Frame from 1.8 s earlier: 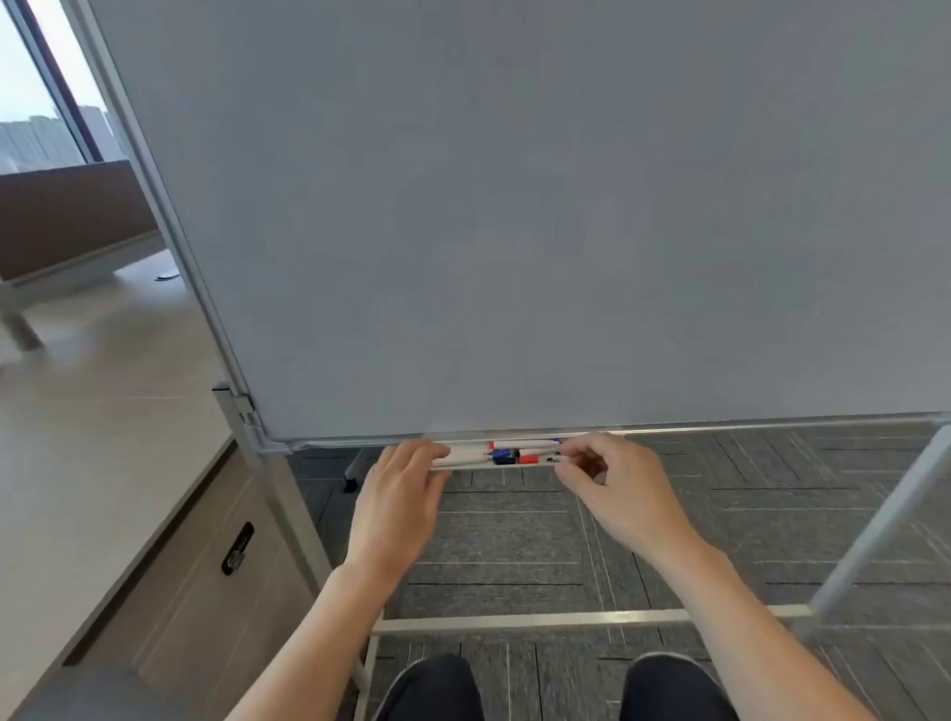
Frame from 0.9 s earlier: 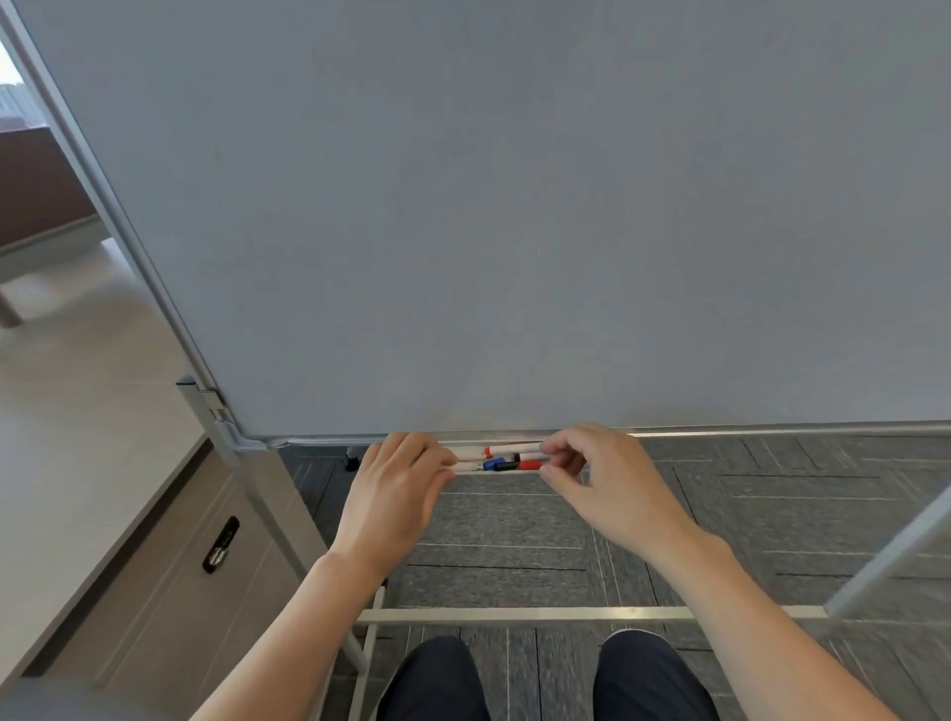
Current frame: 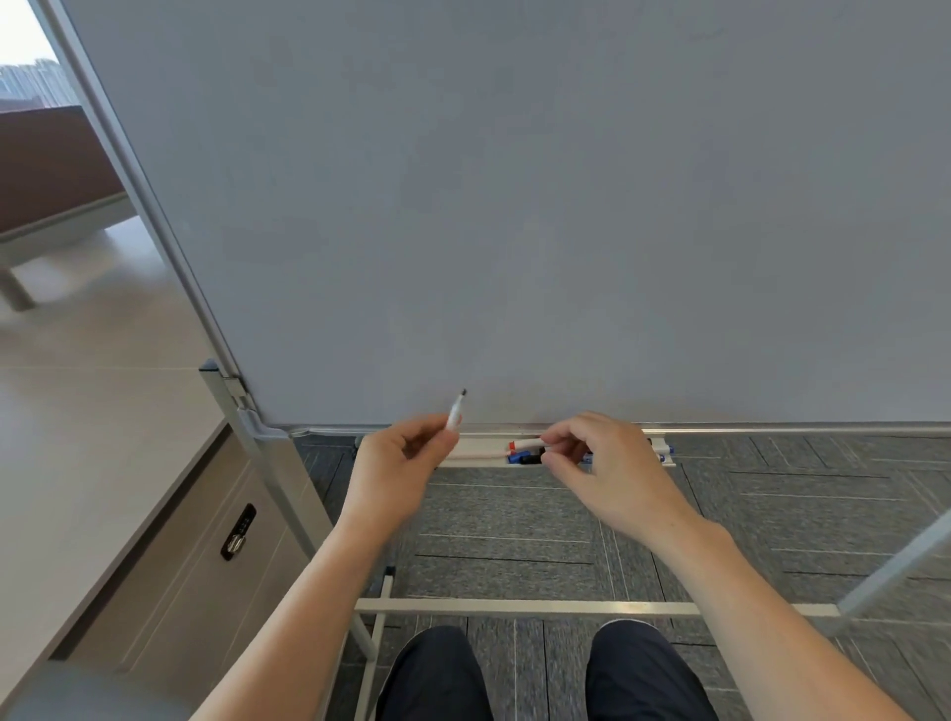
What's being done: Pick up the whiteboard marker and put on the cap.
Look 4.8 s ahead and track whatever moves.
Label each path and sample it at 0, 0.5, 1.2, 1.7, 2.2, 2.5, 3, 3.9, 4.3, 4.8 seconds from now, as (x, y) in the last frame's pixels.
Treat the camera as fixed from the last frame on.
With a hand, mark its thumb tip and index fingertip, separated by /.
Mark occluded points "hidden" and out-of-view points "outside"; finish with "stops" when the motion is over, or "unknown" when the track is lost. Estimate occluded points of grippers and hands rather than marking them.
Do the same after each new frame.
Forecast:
white marker with black tip: (455, 415) (459, 434) (481, 442) (482, 450) (478, 407) (487, 411) (491, 415) (501, 426) (513, 440) (514, 438)
black marker cap: (532, 459) (532, 459) (533, 460) (529, 457) (558, 405) (553, 409) (545, 409) (545, 419) (546, 435) (545, 434)
left hand: (453, 433)/(458, 419) (459, 436)/(469, 427) (491, 444)/(494, 439) (491, 454)/(494, 449) (484, 409)/(496, 400) (488, 415)/(500, 399) (493, 421)/(506, 406) (508, 429)/(519, 419) (517, 436)/(512, 451) (512, 430)/(500, 468)
right hand: (545, 456)/(539, 441) (585, 444)/(574, 430) (523, 483)/(529, 460) (523, 467)/(526, 454) (568, 409)/(556, 395) (560, 413)/(554, 401) (554, 412)/(548, 401) (551, 420)/(548, 412) (546, 425)/(547, 438) (541, 430)/(544, 432)

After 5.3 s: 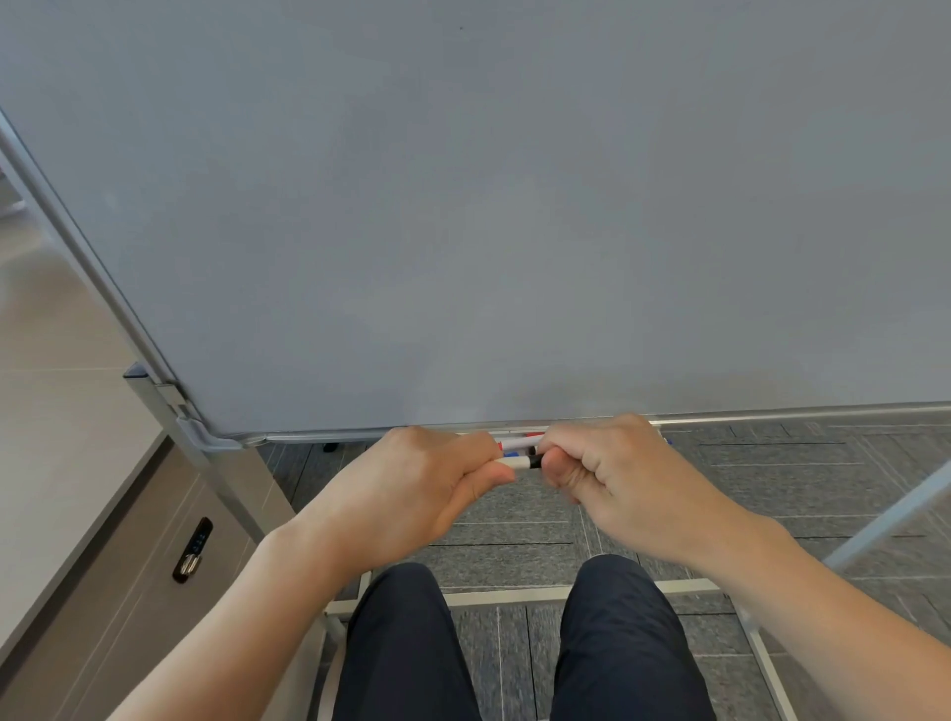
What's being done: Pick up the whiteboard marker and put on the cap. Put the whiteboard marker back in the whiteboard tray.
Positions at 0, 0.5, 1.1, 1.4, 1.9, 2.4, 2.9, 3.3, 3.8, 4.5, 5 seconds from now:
white marker with black tip: (508, 462) (507, 435) (443, 435) (447, 442) (457, 452) stops
black marker cap: (536, 459) (528, 437) (484, 435) (485, 443) stops
left hand: (508, 458)/(469, 480) (499, 436)/(494, 446) (428, 445)/(431, 431) (431, 450)/(437, 436) (454, 473)/(448, 457) (441, 473)/(436, 454) (438, 473)/(425, 456) (438, 476)/(424, 458) (442, 472)/(431, 457) (467, 455)/(462, 446) (477, 461)/(469, 453)
right hand: (531, 447)/(546, 483) (529, 429)/(536, 460) (535, 422)/(529, 421) (539, 427)/(535, 429) (554, 445)/(548, 444) (537, 465)/(541, 458) (531, 461)/(537, 454) (526, 460)/(533, 455) (524, 456)/(535, 446) (548, 450)/(543, 439) (543, 454)/(533, 445)

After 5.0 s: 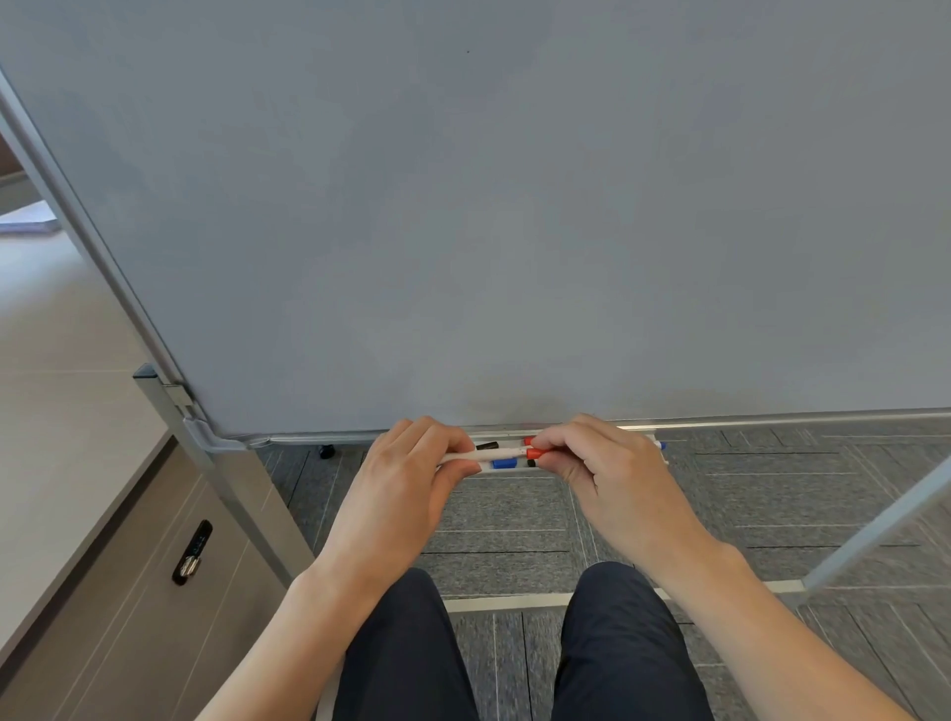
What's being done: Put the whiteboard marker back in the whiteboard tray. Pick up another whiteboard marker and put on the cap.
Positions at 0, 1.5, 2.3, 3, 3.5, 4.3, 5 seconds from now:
white marker with red tip: (481, 455) (476, 502) (459, 445) (460, 453) stops
red marker cap: (536, 452) (523, 491) (486, 440) (493, 442) (493, 442) hidden hidden
blue marker cap: (504, 462) (504, 462) (504, 462) (504, 462) (510, 463) (525, 448) (551, 439)
white marker with black tip: hidden hidden (547, 459) (554, 455) (555, 455) (572, 450) (572, 450)
left hand: (478, 461)/(470, 454) (489, 498)/(475, 501) (446, 454)/(441, 436) (461, 450)/(458, 436) (505, 469)/(502, 453) (517, 452)/(528, 442) (550, 443)/(562, 430)
right hand: (541, 455)/(532, 446) (523, 488)/(529, 489) (547, 457)/(548, 447) (549, 468)/(547, 441) (569, 483)/(568, 449) (639, 495)/(650, 443) (648, 477)/(651, 457)

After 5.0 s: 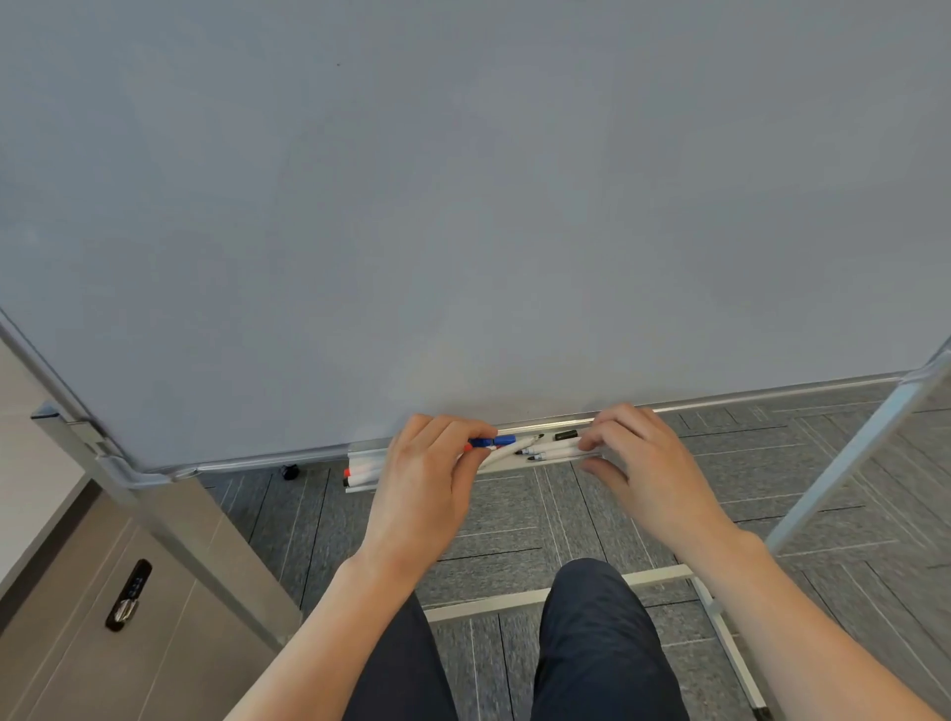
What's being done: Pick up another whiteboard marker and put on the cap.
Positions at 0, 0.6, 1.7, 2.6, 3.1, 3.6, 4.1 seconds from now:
white marker with blue tip: (565, 453) (570, 450) (584, 414) (520, 423) (520, 432) (508, 456) (477, 454)
blue marker cap: (481, 442) (493, 442) (489, 426) (458, 412) (466, 425) (460, 446) (429, 442)
left hand: (480, 446)/(492, 432) (494, 449)/(502, 432) (487, 431)/(496, 423) (452, 415)/(461, 401) (463, 420)/(476, 421) (463, 436)/(478, 450) (447, 429)/(461, 437)
right hand: (583, 469)/(584, 450) (606, 454)/(596, 435) (625, 426)/(616, 403) (563, 432)/(546, 421) (557, 433)/(539, 429) (535, 462)/(548, 508) (498, 466)/(499, 508)

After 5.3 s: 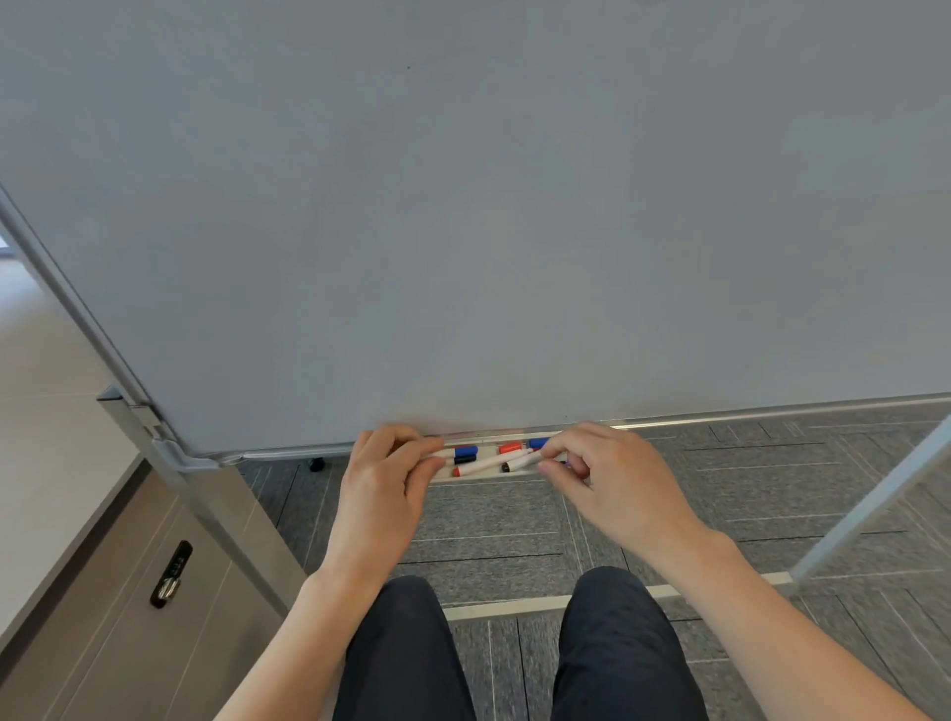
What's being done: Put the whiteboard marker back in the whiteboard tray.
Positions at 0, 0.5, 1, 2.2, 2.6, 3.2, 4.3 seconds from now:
blue marker cap: (465, 450) (510, 451) stops
white marker with blue tip: (595, 460) (595, 460) (595, 460) (608, 454) (607, 448) (616, 446) (643, 435)
blue marker cap: (536, 443) (536, 443) (536, 443) (536, 443) (536, 443) (536, 443) (549, 395)
left hand: (433, 458)/(438, 440) (446, 466)/(452, 447) (467, 475)/(469, 445) (481, 479)/(487, 449) (483, 473)/(492, 449) (522, 461)/(527, 434) (537, 394)/(552, 381)
right hand: (537, 464)/(539, 460) (569, 476)/(573, 455) (609, 484)/(615, 446) (629, 464)/(624, 451) (628, 460)/(624, 445) (637, 458)/(633, 446) (661, 451)/(657, 442)

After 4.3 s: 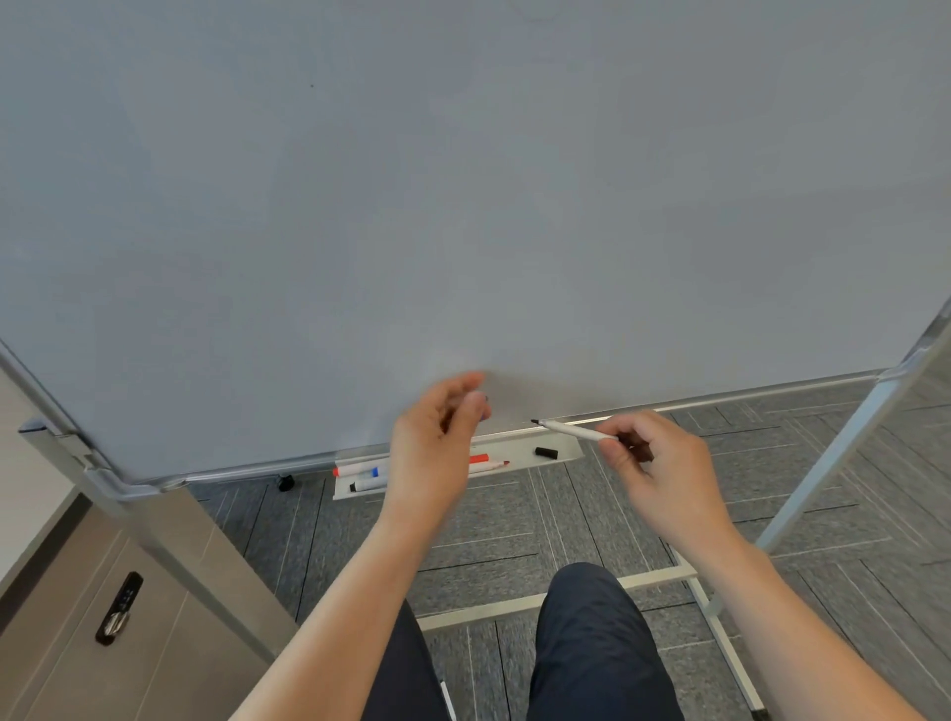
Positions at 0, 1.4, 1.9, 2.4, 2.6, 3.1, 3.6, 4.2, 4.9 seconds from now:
white marker with blue tip: (575, 430) (495, 432) (503, 442) (518, 440) (522, 430) (533, 435) (531, 447) hidden hidden
blue marker cap: (484, 397) (456, 428) (463, 439) (480, 436) (487, 430) (495, 443) (495, 451) stops
white marker with red tip: (478, 468) (478, 468) (478, 468) (478, 468) (478, 468) (478, 468) (476, 468) (415, 447) (409, 450)
left hand: (476, 397)/(489, 383) (444, 425)/(454, 422) (454, 428)/(466, 428) (471, 422)/(486, 425) (479, 422)/(487, 417) (456, 458)/(457, 447) (465, 464)/(462, 456) (405, 452)/(402, 449) (398, 457)/(396, 450)
right hand: (600, 443)/(595, 435) (532, 435)/(521, 432) (530, 449)/(525, 441) (541, 450)/(538, 449) (548, 434)/(540, 429) (554, 436)/(550, 431) (554, 443)/(545, 431) (468, 476)/(473, 449) (477, 459)/(477, 456)

